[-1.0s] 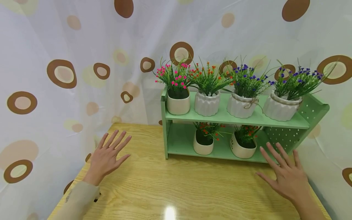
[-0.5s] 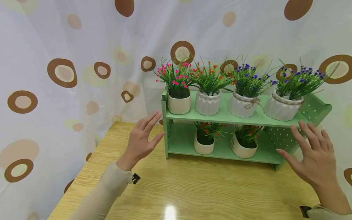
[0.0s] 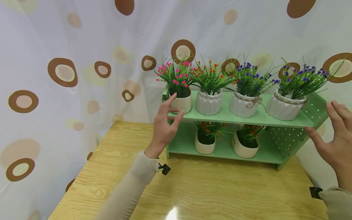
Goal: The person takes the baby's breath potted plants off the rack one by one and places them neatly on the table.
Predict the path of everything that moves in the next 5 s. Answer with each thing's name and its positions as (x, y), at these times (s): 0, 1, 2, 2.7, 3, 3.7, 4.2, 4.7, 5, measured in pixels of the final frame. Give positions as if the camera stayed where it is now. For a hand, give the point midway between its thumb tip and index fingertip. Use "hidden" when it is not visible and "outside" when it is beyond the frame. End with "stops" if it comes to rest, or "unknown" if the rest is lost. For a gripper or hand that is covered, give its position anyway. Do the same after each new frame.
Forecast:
pink flowers in smooth cream pot: (179, 90) (179, 90) (179, 94) (179, 97) (179, 97) (179, 102) (174, 113) (154, 116) (141, 112)
left hand: (184, 104) (190, 99) (187, 106) (187, 110) (187, 111) (185, 117) (179, 130) (160, 134) (148, 129)
right hand: (318, 116) (324, 105) stops

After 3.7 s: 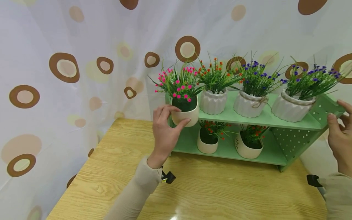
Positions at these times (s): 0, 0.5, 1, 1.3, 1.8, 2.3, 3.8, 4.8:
pink flowers in smooth cream pot: (183, 100) (177, 112) (157, 114) (144, 110) (139, 108) (144, 117) (154, 133) (154, 135)
left hand: (189, 116) (182, 129) (163, 134) (151, 128) (146, 123) (151, 129) (157, 141) (157, 143)

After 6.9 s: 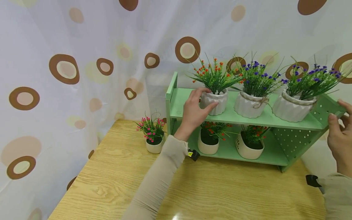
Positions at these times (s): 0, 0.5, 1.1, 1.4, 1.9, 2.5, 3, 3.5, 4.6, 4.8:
orange flowers in ribbed white pot: (214, 90) (214, 91) (212, 95) (207, 101) (192, 113) (155, 118) (133, 120) (126, 121) (127, 134) (128, 134)
left hand: (216, 98) (216, 100) (212, 106) (207, 112) (191, 124) (159, 127) (140, 130) (132, 129) (134, 140) (135, 140)

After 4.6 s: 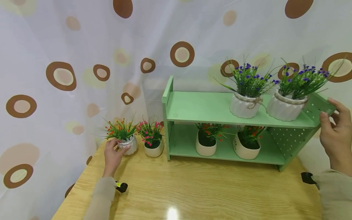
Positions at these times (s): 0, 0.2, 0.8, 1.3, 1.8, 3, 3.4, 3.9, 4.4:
left hand: (132, 144) (133, 144) (134, 146) (135, 146) (130, 144) (220, 108) (238, 102) (244, 101) (245, 103)

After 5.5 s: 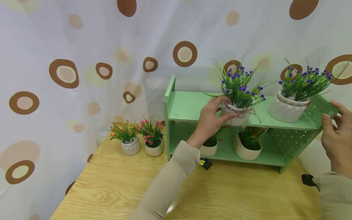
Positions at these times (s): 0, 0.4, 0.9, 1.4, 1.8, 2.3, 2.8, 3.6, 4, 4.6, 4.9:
purple flowers in white pot with twine: (238, 101) (228, 107) (201, 118) (178, 125) (159, 130) (146, 140) (142, 151) (145, 160) stops
left hand: (236, 110) (225, 117) (201, 130) (179, 137) (163, 139) (151, 150) (147, 160) (148, 165) stops

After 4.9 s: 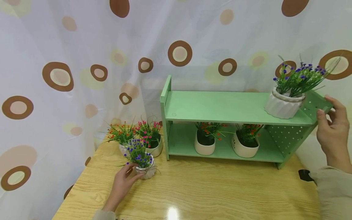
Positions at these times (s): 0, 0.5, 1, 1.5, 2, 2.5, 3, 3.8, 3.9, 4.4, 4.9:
purple flowers in white pot with twine: (288, 94) (288, 94) (288, 94) (288, 94) (288, 94) (288, 94) (289, 94) (285, 97) (283, 97) (277, 98) (265, 104)
left hand: (147, 167) (137, 161) (185, 137) (231, 112) (266, 109) (279, 103) (283, 105) (280, 106) (279, 107) (272, 107) (259, 113)

